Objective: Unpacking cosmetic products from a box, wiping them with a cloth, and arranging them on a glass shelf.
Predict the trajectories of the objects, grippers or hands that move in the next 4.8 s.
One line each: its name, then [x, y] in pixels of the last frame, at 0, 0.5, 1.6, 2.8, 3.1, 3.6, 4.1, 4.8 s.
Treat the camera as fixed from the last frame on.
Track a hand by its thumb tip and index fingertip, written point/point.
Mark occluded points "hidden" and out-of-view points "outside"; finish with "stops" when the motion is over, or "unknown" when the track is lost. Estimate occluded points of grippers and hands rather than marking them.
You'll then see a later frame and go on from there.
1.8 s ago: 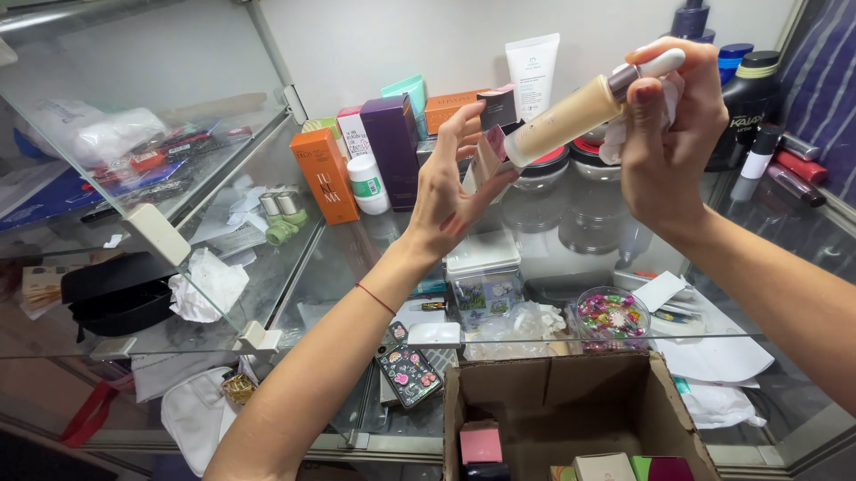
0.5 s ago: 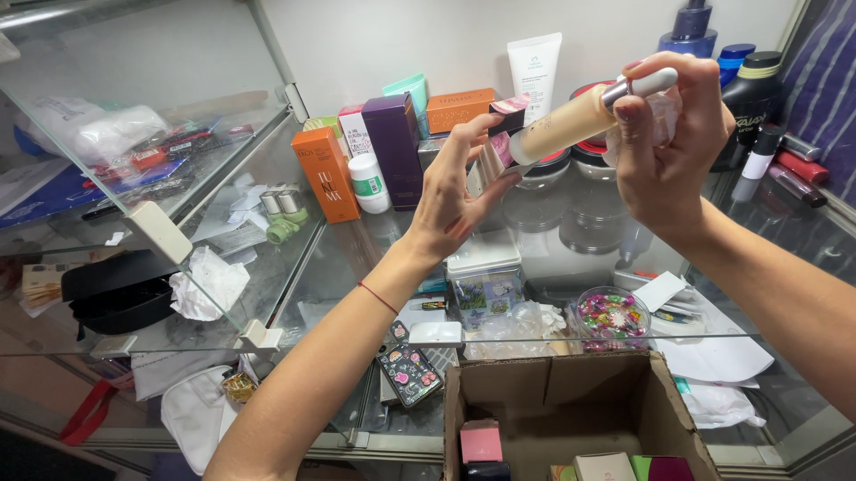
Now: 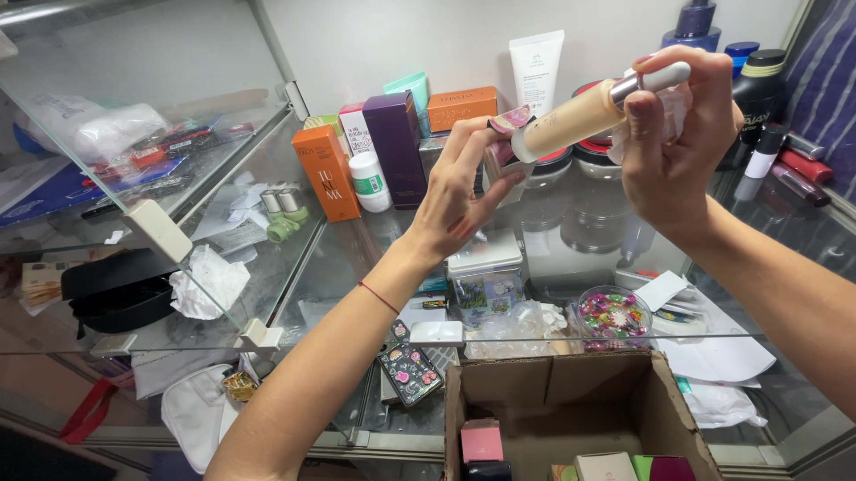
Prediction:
beige foundation dropper bottle: [588, 114] [586, 109] [537, 144] hidden hidden hidden hidden hidden
tall cream carton with pink top: [503, 168] [505, 170] [511, 169] [509, 178] [509, 180] [510, 180] [512, 182] [520, 188]
crumpled white wiping cloth: [665, 114] [664, 114] [577, 147] [587, 141] [575, 156] [573, 149] [573, 147] [585, 132]
left hand: [521, 173]/[511, 129] [520, 174]/[493, 125] [528, 185]/[512, 134] [522, 171]/[509, 137] [523, 166]/[494, 113] [524, 168]/[496, 118] [523, 167]/[496, 121] [526, 173]/[506, 135]
right hand: [644, 96]/[652, 75] [636, 93]/[647, 70] [530, 150]/[537, 133] [554, 127]/[544, 115] [542, 146]/[523, 138] [539, 144]/[523, 131] [537, 141]/[524, 120] [557, 119]/[555, 100]

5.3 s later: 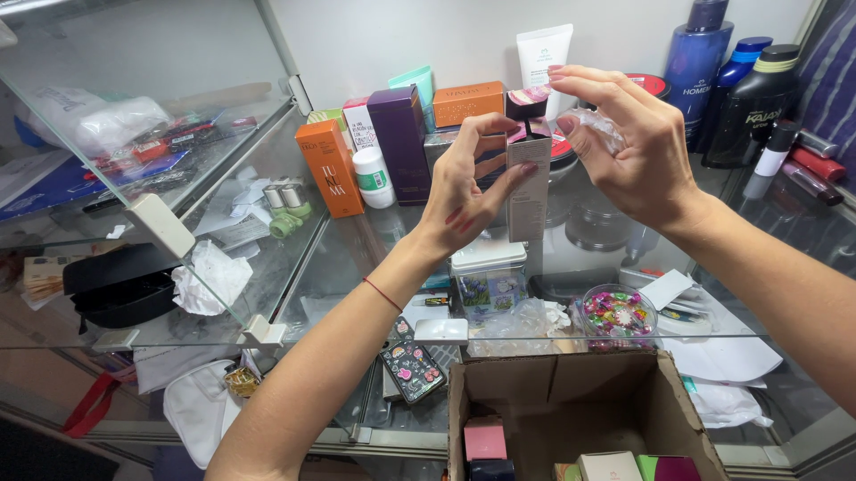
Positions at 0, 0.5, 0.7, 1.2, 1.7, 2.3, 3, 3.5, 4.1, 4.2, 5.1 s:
tall cream carton with pink top: [528, 184] [529, 186] [528, 184] [525, 184] [525, 180] [482, 161] [506, 201] [491, 167] [490, 178] stops
crumpled white wiping cloth: [595, 128] [593, 133] [592, 135] [594, 145] [594, 117] [480, 200] [519, 123] [501, 166] [516, 148] [506, 160] [564, 143]
left hand: [535, 169]/[514, 128] [535, 169]/[514, 127] [527, 158]/[504, 129] [516, 152]/[516, 129] [526, 159]/[511, 127] [460, 130]/[469, 104] [540, 181]/[523, 108] [475, 129]/[492, 124] [486, 123]/[524, 138] [481, 121]/[536, 133] [482, 133]/[520, 151]
right hand: [563, 116]/[556, 89] [562, 119]/[548, 95] [556, 125]/[549, 115] [551, 135]/[538, 128] [614, 126]/[575, 88] [503, 249]/[476, 253] [523, 173]/[496, 161] [517, 185]/[486, 184] [522, 170]/[500, 160] [519, 181]/[491, 174] [580, 132]/[554, 131]

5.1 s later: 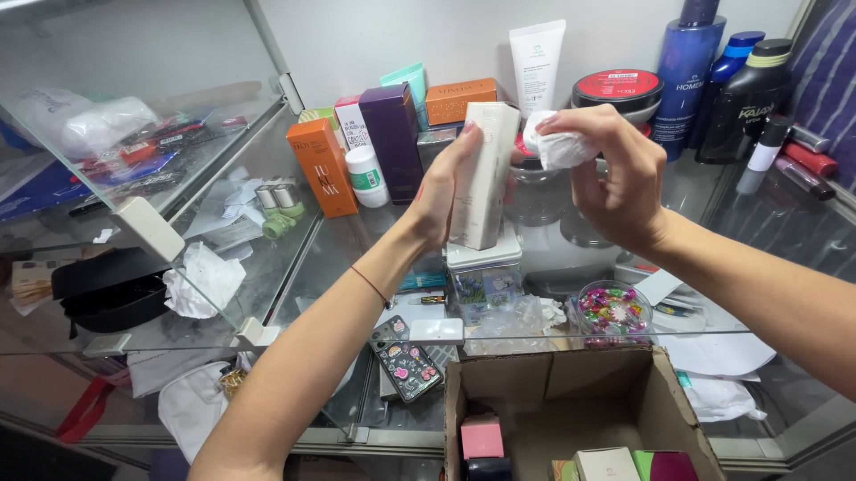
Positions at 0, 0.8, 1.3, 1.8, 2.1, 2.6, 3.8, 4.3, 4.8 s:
tall cream carton with pink top: [483, 175] [452, 148] [496, 163] [542, 165] [684, 134] [696, 113] stops
crumpled white wiping cloth: [558, 142] [482, 220] [553, 181] [567, 185] [702, 158] [717, 138] hidden hidden hidden
left hand: [474, 132]/[514, 149] [422, 102]/[473, 98] [511, 150]/[496, 123] [529, 173]/[500, 119] [521, 171]/[511, 133] [513, 179]/[512, 153] [511, 180]/[514, 156] stops
right hand: [573, 130]/[547, 129] [492, 261]/[495, 257] [508, 186]/[527, 140] [519, 198]/[551, 169] [656, 167]/[695, 139] [669, 148]/[733, 106] unknown

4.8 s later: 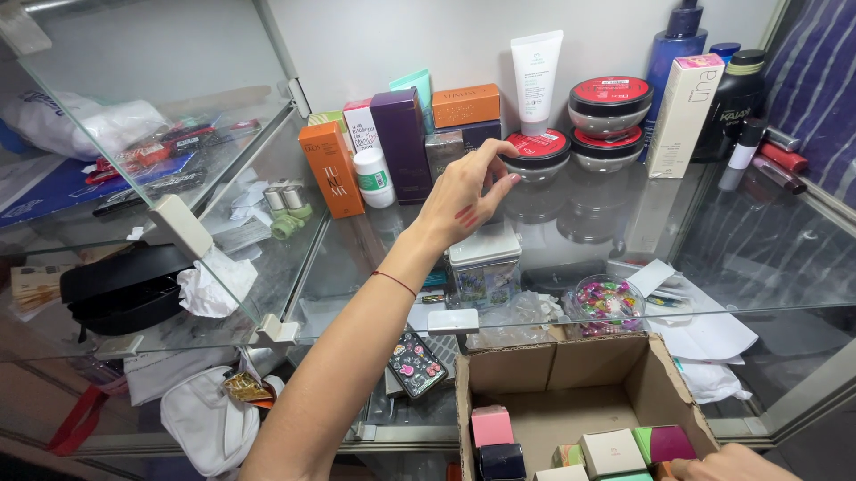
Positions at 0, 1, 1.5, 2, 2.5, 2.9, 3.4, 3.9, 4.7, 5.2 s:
crumpled white wiping cloth: hidden [575, 110] [509, 128] [538, 101] [487, 168] [496, 128] [510, 125] [501, 129] [488, 165] [501, 152]
small purple bottle: hidden [513, 150] [507, 144] [509, 148] [484, 121] [496, 137] [495, 143] [491, 142] [469, 128] [467, 128]
left hand: [513, 180]/[517, 155] [526, 177]/[512, 144] [519, 162]/[506, 145] [504, 148]/[516, 129] [462, 127]/[484, 121] [470, 134]/[493, 130] [490, 135]/[499, 144] [478, 126]/[501, 146] [449, 123]/[496, 128] [445, 123]/[486, 124]
right hand: outside [566, 110]/[555, 83] [529, 142]/[507, 137] [558, 116]/[537, 103] [501, 196]/[482, 198] [525, 156]/[502, 149] [529, 143]/[508, 138] [525, 148]/[504, 144] [502, 194]/[484, 195] [506, 198]/[504, 202]

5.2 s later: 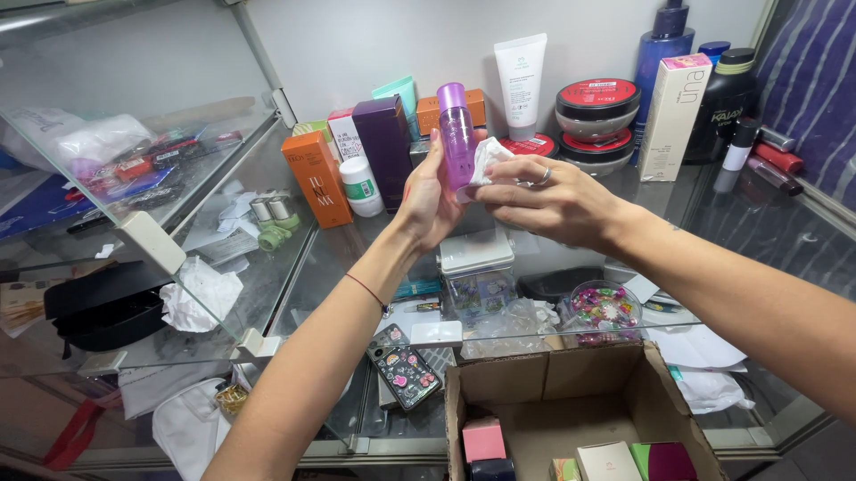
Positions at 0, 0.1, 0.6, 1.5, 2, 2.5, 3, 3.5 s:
crumpled white wiping cloth: [490, 160] [498, 159] [530, 186] [546, 160] [535, 165] [624, 202] hidden hidden
small purple bottle: [457, 136] [457, 135] [483, 149] [520, 114] [503, 111] stops
left hand: [434, 132]/[476, 132] [433, 129]/[477, 131] [493, 155]/[483, 139] [527, 207]/[518, 183] [529, 220]/[531, 205] [527, 218]/[524, 225] [524, 217]/[518, 225] [522, 216]/[516, 226]
right hand: [496, 208]/[494, 212] [501, 202]/[497, 207] [496, 192]/[509, 167] [512, 150]/[534, 138] [495, 153]/[519, 151] [563, 225]/[568, 211] [670, 462]/[673, 456] [700, 462]/[692, 426]

